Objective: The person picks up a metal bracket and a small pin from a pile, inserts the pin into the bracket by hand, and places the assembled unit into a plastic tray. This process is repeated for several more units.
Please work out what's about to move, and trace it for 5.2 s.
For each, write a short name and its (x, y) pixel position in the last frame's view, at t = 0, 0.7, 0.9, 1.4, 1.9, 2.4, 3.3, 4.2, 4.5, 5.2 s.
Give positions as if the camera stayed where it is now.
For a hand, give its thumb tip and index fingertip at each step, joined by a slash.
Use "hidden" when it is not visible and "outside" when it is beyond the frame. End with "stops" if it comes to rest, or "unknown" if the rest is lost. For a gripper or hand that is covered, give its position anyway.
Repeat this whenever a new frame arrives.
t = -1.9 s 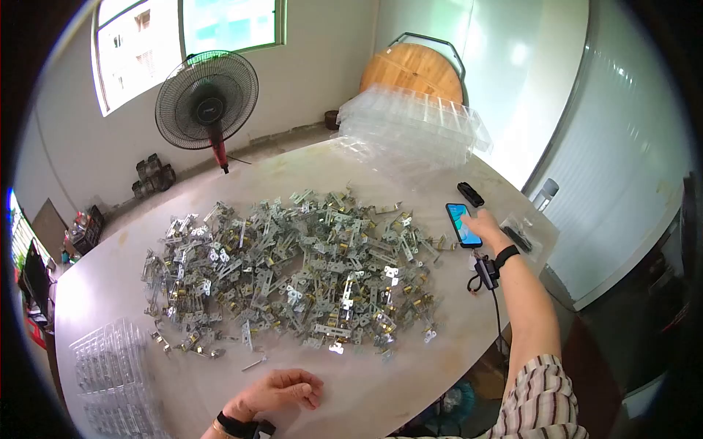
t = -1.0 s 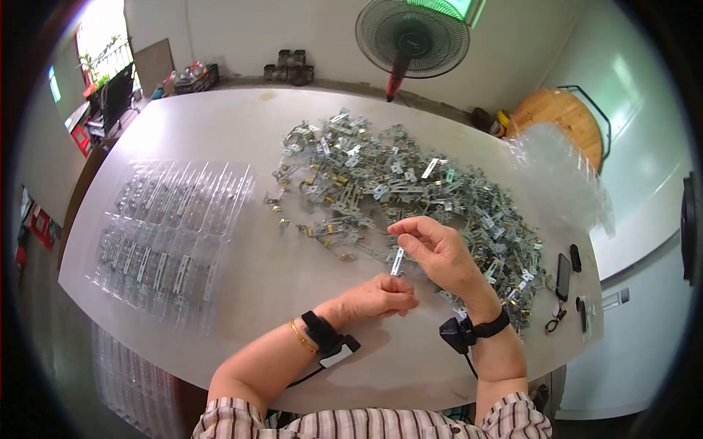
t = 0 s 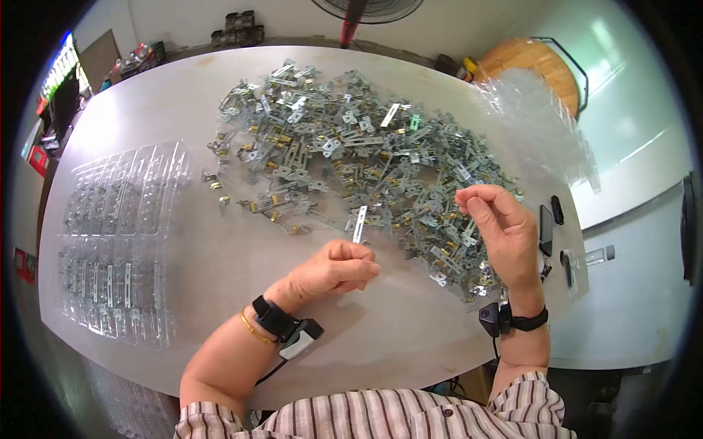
left hand: (380, 272)/(354, 287) (374, 247)/(355, 279) (375, 247)/(357, 279) (374, 248)/(360, 281) (374, 249)/(359, 280) (374, 249)/(360, 280) (381, 253)/(365, 282) (397, 287)/(370, 301) (396, 312)/(357, 312) (394, 299)/(359, 309)
right hand: (471, 202)/(464, 196) (563, 198)/(556, 196) (561, 210)/(555, 208) (552, 230)/(547, 230) (551, 218)/(545, 219) (561, 220)/(555, 221) (537, 255)/(531, 243) (425, 428)/outside (434, 231)/(425, 211) (439, 205)/(435, 198)

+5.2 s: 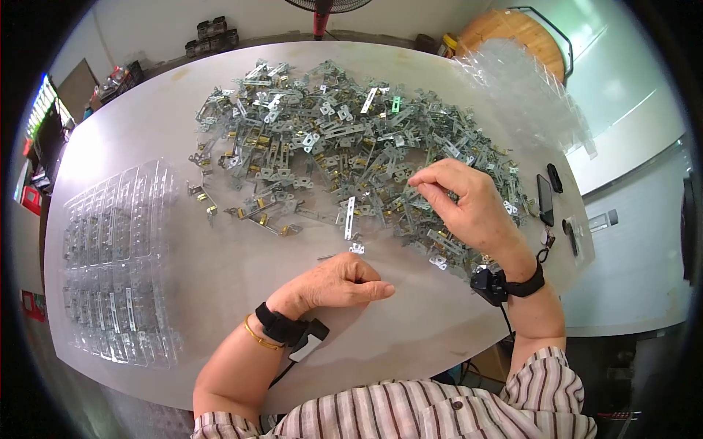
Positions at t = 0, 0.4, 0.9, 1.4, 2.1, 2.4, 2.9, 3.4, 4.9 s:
left hand: (392, 290)/(358, 303) (392, 283)/(354, 295) (393, 276)/(358, 296) (389, 271)/(356, 295) (390, 273)/(357, 296) (392, 276)/(359, 296) (394, 278)/(364, 299) (389, 281)/(366, 300) (394, 274)/(361, 298)
right hand: (427, 188)/(422, 181) (474, 223)/(472, 218) (521, 249)/(521, 249) (543, 245)/(540, 245) (514, 268)/(517, 249) (518, 260)/(522, 241) (500, 249)/(503, 217) (511, 229)/(507, 221) (449, 254)/(453, 240)

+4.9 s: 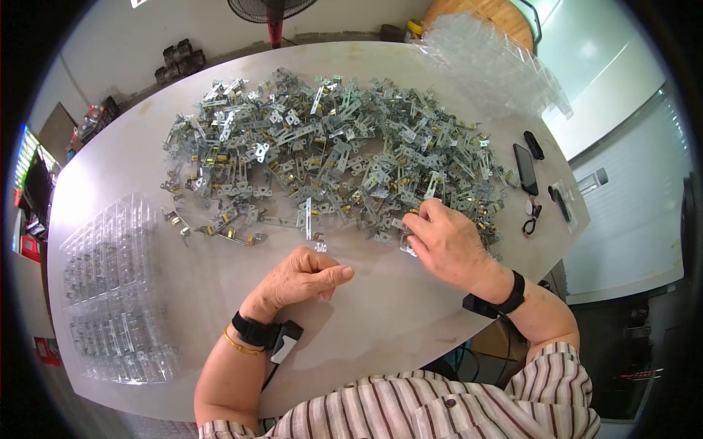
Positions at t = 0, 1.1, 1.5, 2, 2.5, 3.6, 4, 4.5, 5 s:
thin metal pin: hidden hidden (289, 261) (289, 261) (307, 256) (306, 281) (302, 281) (303, 285) (304, 290)
slotted metal bracket: (404, 227) (368, 205) stops
left hand: (353, 269)/(327, 296) (353, 272)/(326, 297) (353, 273)/(325, 296) (356, 330)/(333, 332) (294, 261)/(285, 255) (301, 289)/(290, 285) (296, 295)/(287, 285) (300, 297)/(293, 289) (216, 224)/(211, 218)
right hand: (415, 240)/(415, 225) (486, 182)/(482, 178) (467, 210)/(461, 200) (320, 275)/(312, 273) (317, 313)/(313, 307) (314, 274)/(307, 269) (311, 287)/(303, 276) (313, 288)/(308, 277) (309, 294)/(305, 289)

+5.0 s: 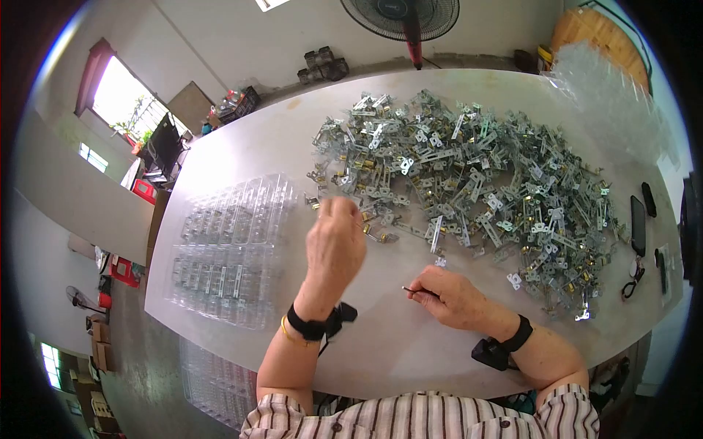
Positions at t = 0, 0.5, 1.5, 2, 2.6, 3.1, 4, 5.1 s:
thin metal pin: (415, 291) (415, 289) (468, 230) (466, 217) (444, 218) (433, 230) (421, 241) (427, 236)
slotted metal bracket with brass fitting: (312, 202) (312, 201) (426, 235) (421, 245) (407, 254) (402, 256) (402, 243) (397, 243)
left hand: (356, 216)/(352, 210) (329, 223)/(323, 212) (403, 253)/(402, 248) (402, 260)/(401, 252) (395, 259)/(407, 259) (397, 242)/(414, 257) (397, 238)/(410, 247) (391, 238)/(404, 251)
right hand: (418, 298)/(416, 292) (417, 296)/(418, 291) (465, 242)/(455, 238) (468, 228)/(458, 225) (451, 230)/(441, 227) (437, 241)/(434, 234) (430, 247)/(433, 244) (433, 241)/(433, 243)

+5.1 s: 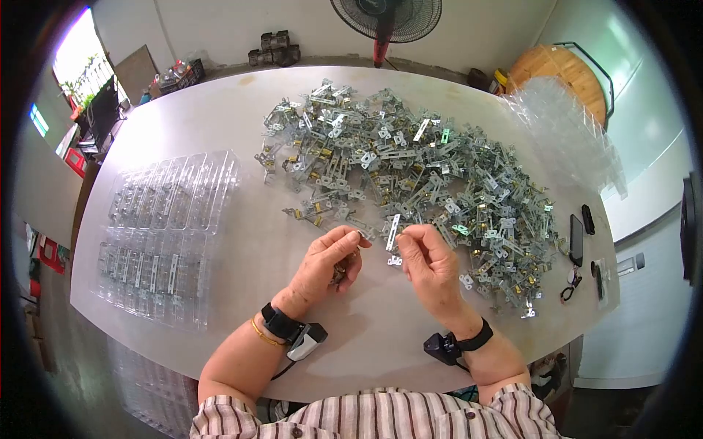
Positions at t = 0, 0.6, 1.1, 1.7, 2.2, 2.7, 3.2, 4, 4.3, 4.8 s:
thin metal pin: (400, 234) (386, 242) hidden hidden (413, 222) (393, 239) (382, 246) (379, 244) (387, 238) (389, 217)
slotted metal bracket with brass fitting: (360, 239) (361, 241) (381, 260) (376, 253) (369, 240) (357, 244) (361, 243) (366, 251) (374, 256) (384, 238)
left hand: (356, 234)/(366, 248) (355, 235)/(366, 246) (376, 259)/(379, 267) (366, 247)/(370, 266) (341, 226)/(374, 224) (349, 236)/(364, 240) (361, 242)/(366, 256) (374, 255)/(369, 262) (378, 262)/(371, 264) (378, 242)/(374, 251)
right hand: (402, 239)/(400, 241) (392, 248)/(395, 249) (403, 246)/(387, 252) (389, 261)/(392, 255) (410, 235)/(404, 234) (394, 248)/(396, 248) (388, 254)/(391, 259) (387, 252)/(388, 252) (391, 246)/(393, 246) (401, 201)/(397, 207)

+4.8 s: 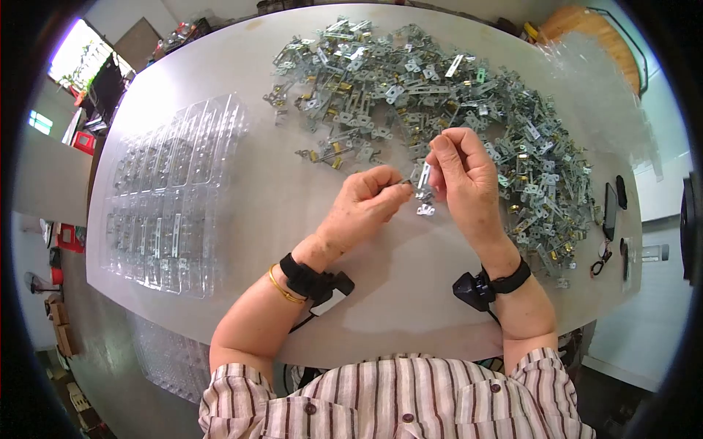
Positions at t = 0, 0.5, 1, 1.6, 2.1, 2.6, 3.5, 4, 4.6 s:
thin metal pin: (421, 160) (424, 136) (410, 148) (408, 154) (405, 160) (406, 162) (407, 169) (411, 167) (434, 141)
slotted metal bracket with brass fitting: (415, 184) (388, 164) (384, 163) (388, 162) (387, 161) (392, 163) (408, 190) (405, 183) (420, 171)
left hand: (408, 189)/(403, 199) (376, 153)/(382, 176) (360, 147)/(375, 174) (361, 145)/(375, 173) (367, 149)/(378, 175) (365, 150)/(376, 177) (405, 189)/(396, 208) (408, 192)/(400, 194) (400, 185)/(413, 189)
right hand: (436, 141)/(431, 148) (423, 146)/(422, 146) (419, 159)/(415, 162) (419, 162)/(411, 171) (417, 168)/(417, 174) (416, 168)/(411, 160) (413, 174)/(411, 178) (419, 169)/(415, 174) (443, 144)/(442, 143)

